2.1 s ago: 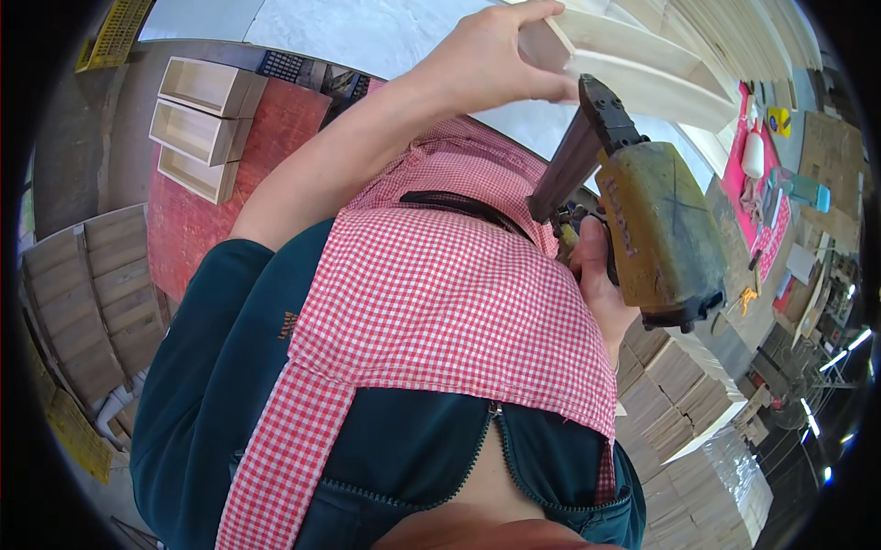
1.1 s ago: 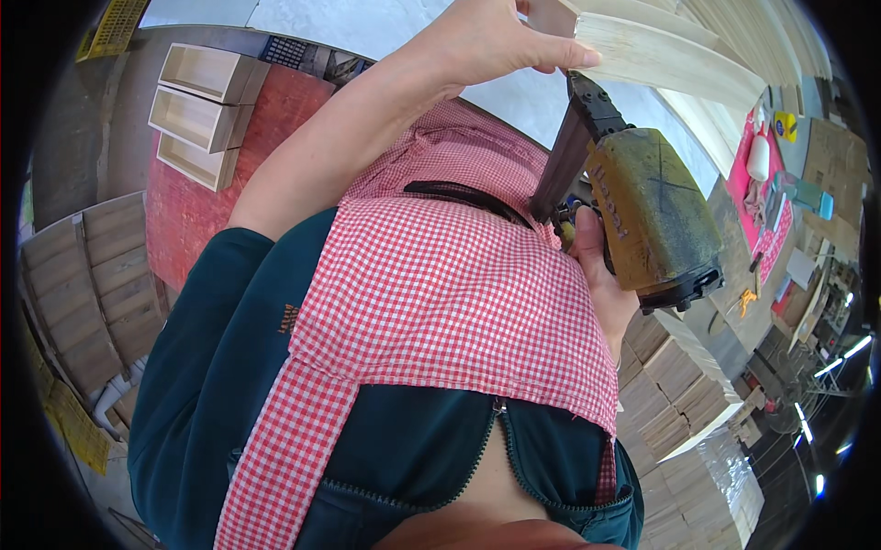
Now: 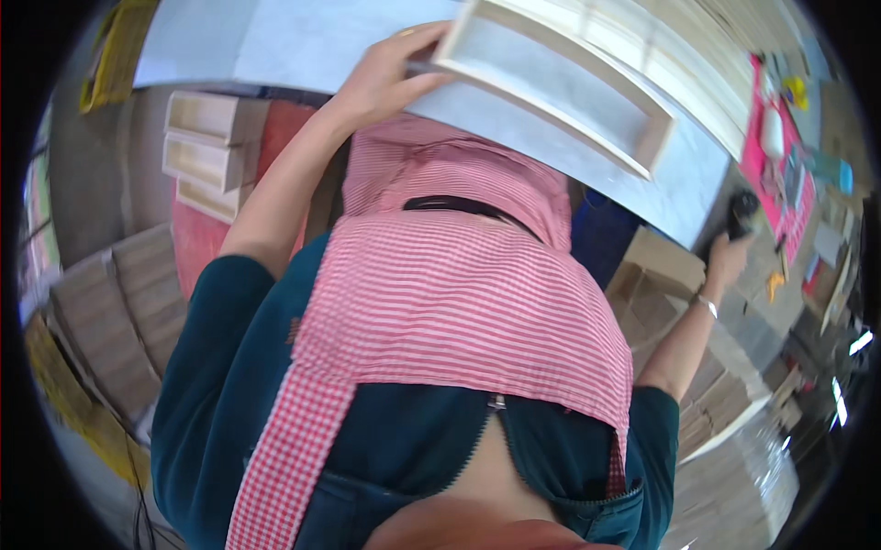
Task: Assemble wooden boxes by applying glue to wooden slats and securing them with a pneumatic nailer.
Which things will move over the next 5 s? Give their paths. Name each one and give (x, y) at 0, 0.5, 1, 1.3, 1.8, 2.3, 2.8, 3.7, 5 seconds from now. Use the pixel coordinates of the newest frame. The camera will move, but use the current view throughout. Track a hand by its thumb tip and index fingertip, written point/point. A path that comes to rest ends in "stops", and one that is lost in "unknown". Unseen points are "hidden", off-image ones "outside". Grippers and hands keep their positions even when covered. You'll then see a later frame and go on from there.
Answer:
pneumatic nail gun: (739, 223) (758, 211) (750, 229) stops
white glue bottle with red nozzle: (772, 132) (772, 132) (785, 153) (792, 165) (641, 152) (557, 106) (563, 72) (645, 100) (714, 224)
left hand: (442, 77)/(455, 27) (417, 71)/(422, 59) (432, 78)/(434, 41) (510, 122)/(537, 105) (553, 154)/(573, 133) (535, 167)/(548, 147) (537, 166)/(545, 147) (538, 163)/(544, 149) (530, 166)/(540, 151)
right hand: (728, 235)/(751, 236) (751, 204)/(764, 214) (751, 130)/(767, 140) (779, 141)/(781, 154) (653, 163)/(682, 140) (556, 120)/(604, 77) (557, 85)/(609, 47) (630, 103)/(684, 92) (703, 215)/(736, 225)

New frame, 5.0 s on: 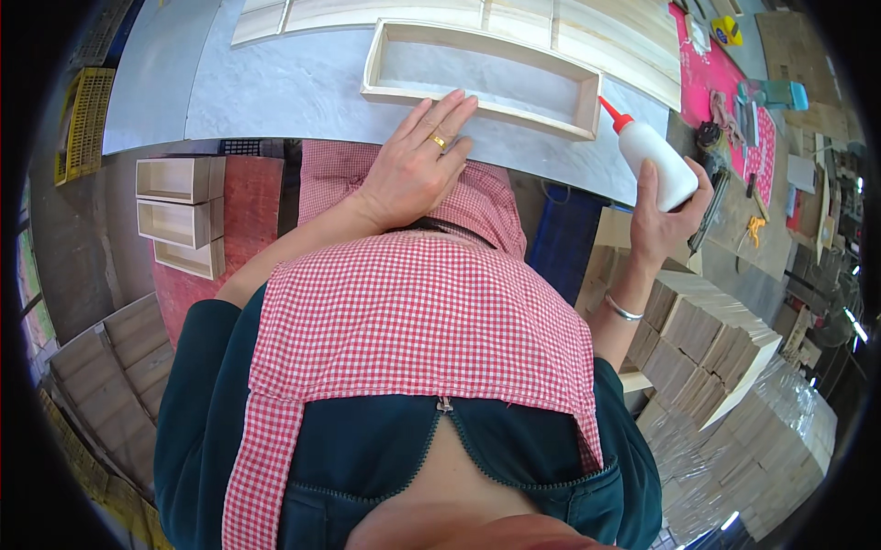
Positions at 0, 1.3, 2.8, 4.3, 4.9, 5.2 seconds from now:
white glue bottle with red nozzle: (652, 161) (518, 131) (698, 121) (703, 69) stops
thin wooden base panel: hidden hidden hidden (738, 324) (490, 51) (454, 47)
left hand: (459, 162)/(465, 144) (465, 177)/(464, 149) (434, 180)/(441, 153) (363, 171)/(373, 146) (393, 41)/(418, 40) (327, 50)/(350, 48)
right hand: (646, 163)/(685, 163) (507, 142)/(555, 109) (697, 126)/(713, 141) (774, 342)/(760, 367) (582, 159)/(598, 62) (570, 105)/(576, 14)

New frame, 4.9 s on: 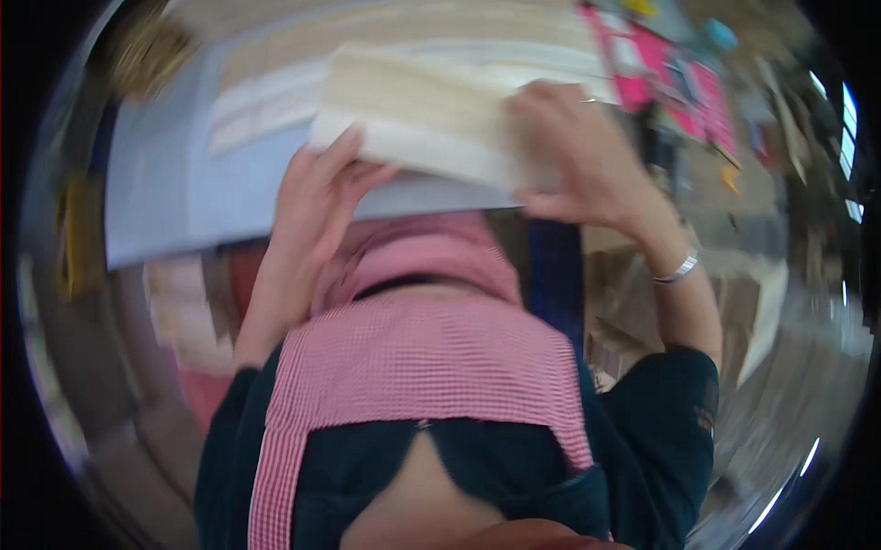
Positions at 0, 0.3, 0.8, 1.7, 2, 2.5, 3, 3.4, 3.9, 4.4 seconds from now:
thin wooden base panel: (429, 121) (401, 125) (428, 133) (424, 140) (434, 137) (435, 140) (443, 139) (422, 136) (425, 138) (432, 141)
left hand: (352, 136)/(371, 129) (303, 155)/(321, 149) (342, 185)/(334, 173) (342, 182)/(333, 175) (339, 183)/(331, 175) (330, 187)/(325, 177) (342, 180)/(327, 163) (492, 170)/(494, 137) stops
right hand: (528, 185)/(512, 103) (508, 143)/(486, 66) (526, 142)/(497, 80) (517, 151)/(492, 97) (537, 135)/(538, 105) (546, 166)/(546, 164) (551, 152)/(551, 145) (527, 117)/(531, 108) (529, 117)/(531, 112) (543, 180)/(543, 169)

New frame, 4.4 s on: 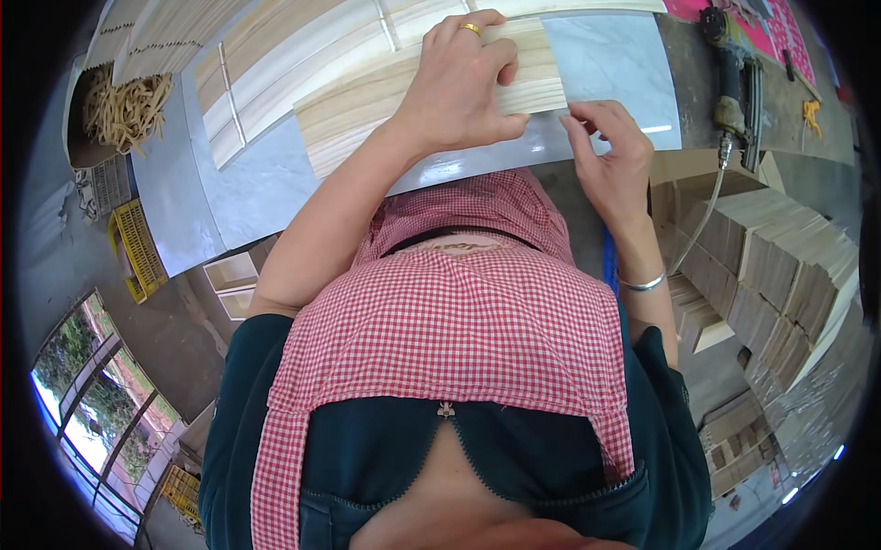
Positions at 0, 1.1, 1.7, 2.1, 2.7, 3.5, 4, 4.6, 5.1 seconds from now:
rectangular wooden box frame: (427, 110) (427, 110) (427, 110) (427, 110) (427, 110) (427, 110) (427, 110) (427, 110) (490, 84)
pneumatic nail gun: (731, 76) (735, 58) (760, 86) (685, 152) (678, 128) (680, 95) (650, 28) (679, 48) (677, 142)
thin wooden base panel: (427, 94) (429, 95) (429, 94) (433, 97) (440, 101) (451, 105) (443, 99) (448, 95) (482, 82)
left hand: (509, 111)/(497, 83) (526, 110)/(507, 75) (533, 103)/(518, 55) unknown
right hand: (573, 123)/(570, 109) (723, 82)/(752, 76) (745, 114)/(753, 123) (650, 196)/(664, 201) (640, 170)/(652, 184) (650, 127)/(666, 148) (620, 57)/(642, 74) (646, 83)/(664, 109) (642, 186)/(657, 197)

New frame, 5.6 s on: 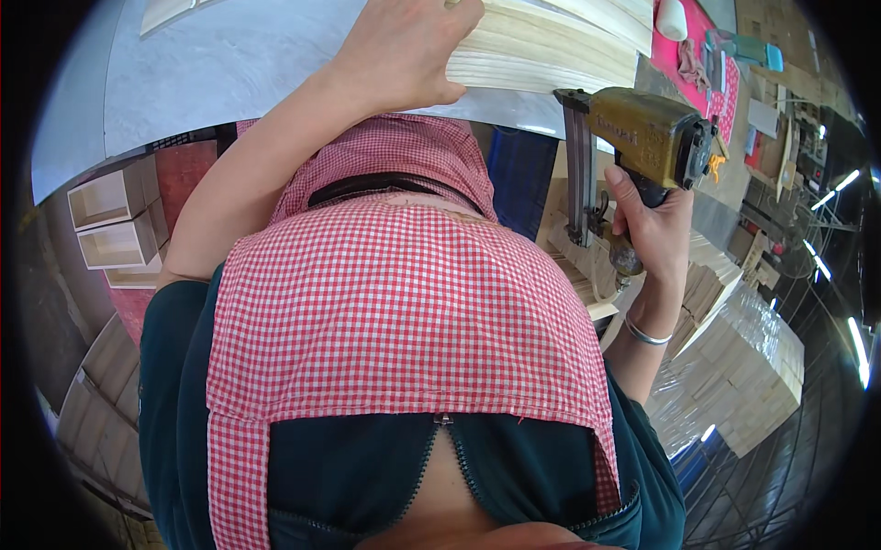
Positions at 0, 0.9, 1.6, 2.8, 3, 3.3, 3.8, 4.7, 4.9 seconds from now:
rectangular wooden box frame: (530, 49) (531, 42) (526, 51) (509, 58) (509, 58) (509, 58) (509, 58) (509, 58) (534, 62)
pneumatic nail gun: (636, 144) (608, 146) (561, 131) (553, 67) (558, 21) (567, 13) (573, 15) (665, 67) (666, 69)
thin wooden base panel: (534, 45) (539, 38) (532, 40) (503, 44) (503, 44) (503, 44) (503, 44) (503, 44) (538, 60)
left hand: (456, 82)/(458, 28) (447, 87)/(454, 34) (452, 85)/(448, 29) (357, 60)/(339, 39) (357, 50)/(322, 31) (360, 63)/(339, 47) (360, 66)/(339, 48) (464, 66)/(471, 8) (517, 87)/(543, 39)
right hand: (609, 170)/(617, 174) (581, 175)/(591, 181) (529, 180)/(547, 164) (540, 122)/(560, 119) (552, 74)/(574, 86) (558, 68)/(581, 71) (561, 63)/(581, 71) (646, 97)/(654, 106) (650, 96)/(655, 110)

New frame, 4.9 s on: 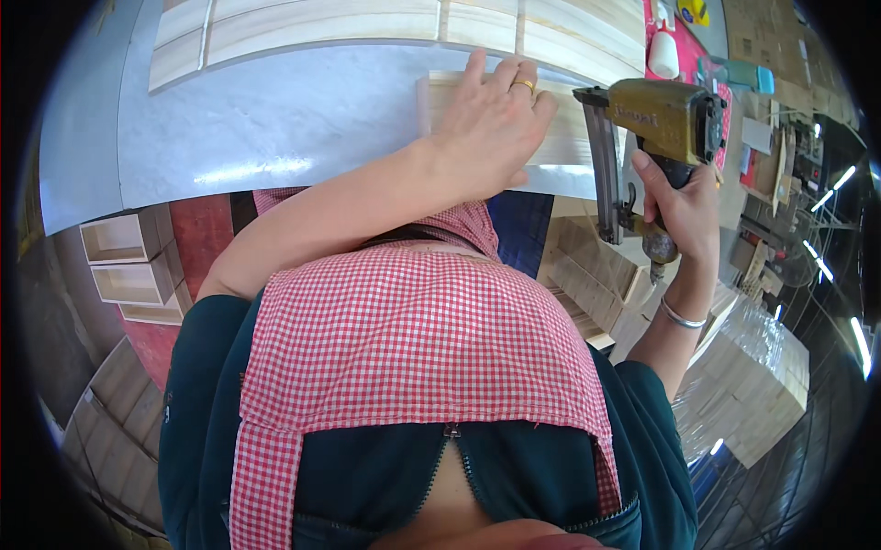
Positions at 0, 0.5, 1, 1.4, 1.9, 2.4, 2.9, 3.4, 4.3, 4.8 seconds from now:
rectangular wooden box frame: (530, 121) (533, 126) (529, 123) (424, 42) (321, 45) (309, 69) (116, 251) (138, 326) (145, 289) (134, 329)
pneumatic nail gun: (654, 131) (653, 126) (670, 129) (673, 171) (654, 152) (655, 183) stops
thin wooden base panel: (534, 120) (538, 124) (534, 122) (449, 55) (329, 42) (318, 55) (113, 236) (140, 327) (147, 287) hidden
left hand: (515, 147)/(539, 100) (516, 154)/(537, 106) (513, 148)/(540, 103) (394, 55)/(405, 32) (302, 82)/(282, 57) (281, 104)/(244, 54) (107, 271)/(105, 255) (158, 340)/(157, 334) (162, 302)/(160, 295) (98, 254)/(96, 241)
right hand: (638, 155)/(644, 164) (633, 149)/(642, 155) (654, 151)/(668, 152) (659, 184)/(678, 173) (645, 158)/(665, 158) (607, 135)/(625, 123) (491, 107)/(501, 84) (495, 108)/(503, 86) (515, 119)/(523, 96) (588, 98)/(584, 67)

